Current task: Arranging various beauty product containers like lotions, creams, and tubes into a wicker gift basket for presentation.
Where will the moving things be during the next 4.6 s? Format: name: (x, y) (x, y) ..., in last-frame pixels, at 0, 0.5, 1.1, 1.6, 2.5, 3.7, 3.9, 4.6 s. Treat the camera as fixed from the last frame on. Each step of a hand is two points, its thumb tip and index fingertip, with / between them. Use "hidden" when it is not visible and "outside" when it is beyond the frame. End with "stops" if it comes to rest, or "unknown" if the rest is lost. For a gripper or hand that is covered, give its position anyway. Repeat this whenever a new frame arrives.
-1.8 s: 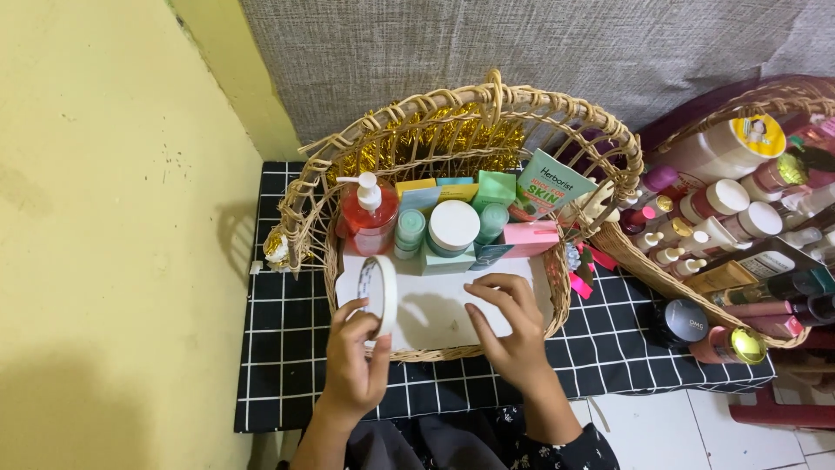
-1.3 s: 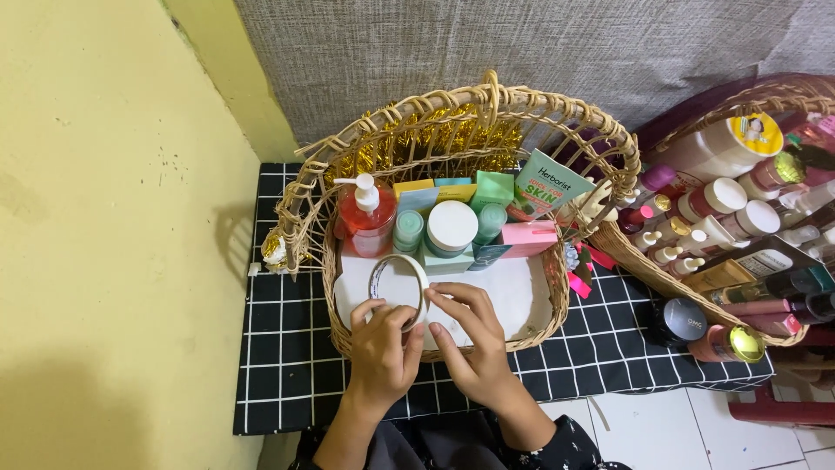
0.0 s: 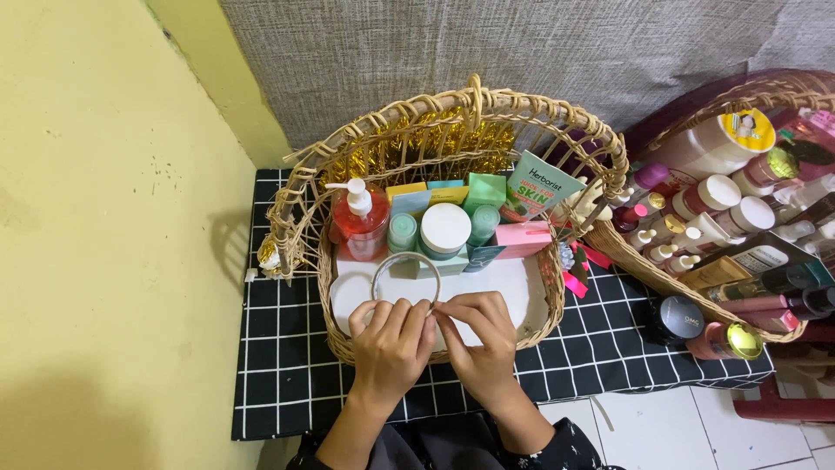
white tape roll: (406, 286) (406, 311) (428, 325) (423, 330) (275, 331) (293, 335) stops
teal sunscreen tube: (483, 256) (483, 256) (483, 256) (483, 256) (483, 256) (490, 269) (493, 277) (451, 321)
left hand: (430, 313)/(427, 307) (422, 318)/(422, 329) (427, 329)/(424, 348) (413, 321)/(419, 338) (301, 342)/(296, 331) (326, 348)/(316, 334) (369, 344)/(363, 327) (448, 344)/(451, 324)
right hand: (438, 310)/(437, 305) (436, 324)/(435, 324) (440, 341)/(436, 337) (451, 351)/(445, 348) (511, 263)/(514, 260) (514, 263)/(534, 236) (529, 263)/(566, 238) (467, 289)/(472, 265)

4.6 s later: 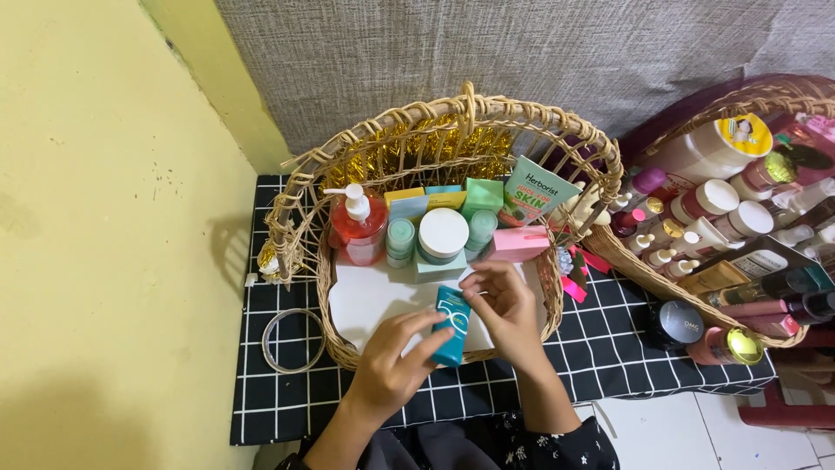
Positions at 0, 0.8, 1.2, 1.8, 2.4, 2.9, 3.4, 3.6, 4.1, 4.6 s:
teal sunscreen tube: (450, 325) (432, 306) (438, 310) (436, 310) (437, 310) (436, 310) (435, 310) (435, 311) (438, 313) (443, 315)
left hand: (448, 348)/(449, 328) (437, 316)/(431, 293) (435, 319)/(439, 295) (422, 316)/(438, 295) (424, 318)/(438, 295) (430, 317)/(437, 295) (423, 319)/(437, 294) (424, 318)/(437, 296) (425, 315)/(439, 297) (426, 314)/(441, 303)
right hand: (466, 293)/(471, 269) (451, 312)/(456, 285) (458, 311)/(455, 311) (447, 305)/(449, 309) (449, 306)/(451, 308) (447, 309)/(448, 309) (447, 308)/(449, 309) (446, 309)/(450, 310) (446, 312)/(449, 311) (444, 316)/(457, 289)

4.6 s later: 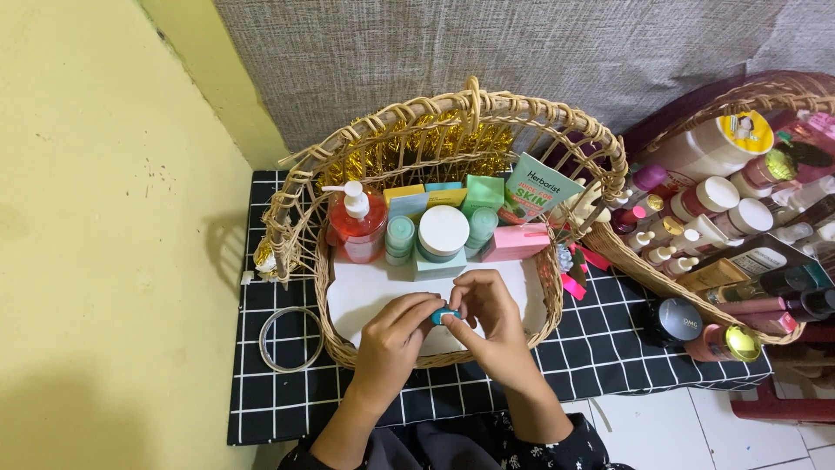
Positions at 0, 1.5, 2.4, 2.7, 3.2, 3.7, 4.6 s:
teal sunscreen tube: (442, 315) (438, 313) (443, 312) (440, 313) (422, 301) stops
right hand: (444, 315)/(456, 288) (440, 322)/(461, 296) (456, 320)/(448, 312) stops

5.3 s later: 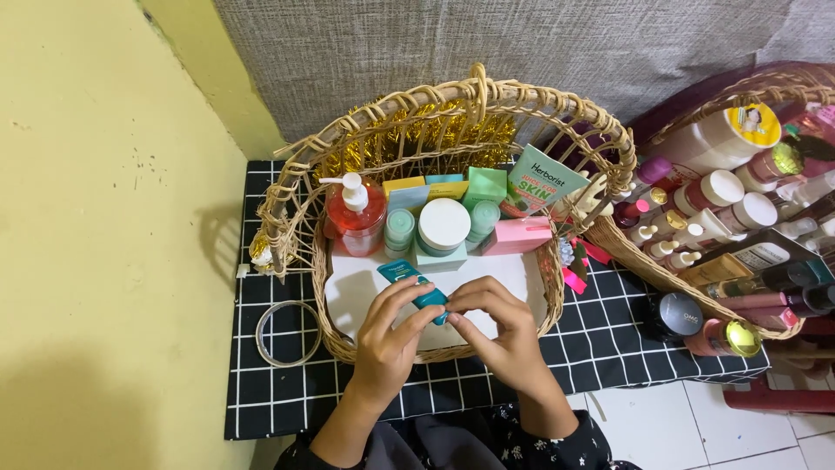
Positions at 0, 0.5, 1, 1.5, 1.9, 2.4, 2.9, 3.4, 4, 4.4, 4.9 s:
teal sunscreen tube: (415, 290) (417, 294) (416, 294) (415, 290) (413, 289) (412, 287) (416, 290) (414, 289) (420, 292) (426, 296) (485, 304)
left hand: (426, 309)/(440, 307) (424, 310)/(442, 307) (425, 308)/(439, 303) (428, 309)/(435, 309) (430, 310)/(436, 310) (423, 309)/(437, 312) (428, 310)/(436, 314) (426, 309)/(433, 311) (424, 308)/(431, 310) (428, 319)/(426, 314) (440, 333)/(446, 318)
right hand: (451, 316)/(446, 310) (457, 310)/(448, 310) (449, 309)/(448, 307) (453, 312)/(450, 311) (453, 314)/(452, 313) (454, 314)/(452, 312) (454, 314)/(456, 310) (452, 313)/(453, 307) (451, 316)/(453, 311) (482, 307)/(485, 307) (487, 301)/(515, 271)

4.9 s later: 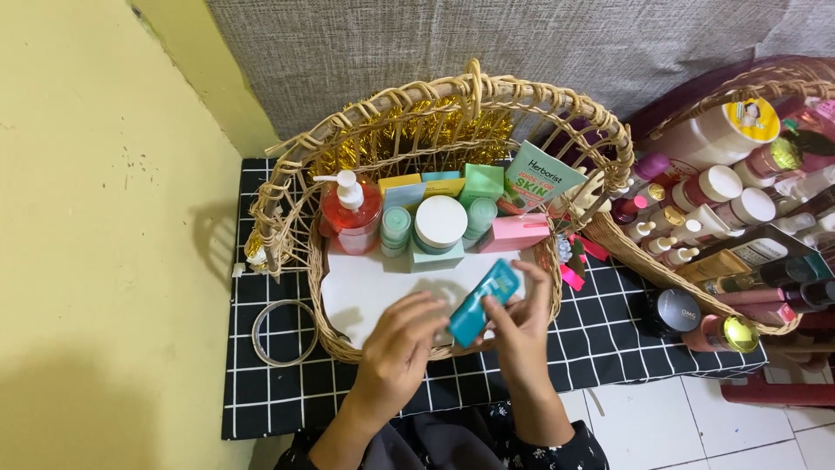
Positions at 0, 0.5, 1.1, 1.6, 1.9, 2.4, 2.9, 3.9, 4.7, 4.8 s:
teal sunscreen tube: (484, 302) (491, 289) (490, 299) (512, 289) (515, 273) (502, 270) (504, 264) (486, 250) stops
left hand: (439, 331)/(444, 317) (449, 323)/(443, 316) (442, 335)/(442, 331) (315, 314)/(298, 317) (227, 248)/(224, 239) (247, 232)/(250, 232) (219, 232)/(225, 224) (475, 300)/(458, 255) (485, 302)/(469, 250) (485, 303)/(469, 249)
right hand: (486, 298)/(514, 268) (493, 290)/(535, 269) (500, 298)/(535, 270) (516, 293)/(564, 275) (516, 282)/(559, 267) (509, 275)/(542, 255) (525, 264)/(537, 252) (507, 239)/(502, 234) (502, 237)/(496, 234) (502, 238)/(495, 233)

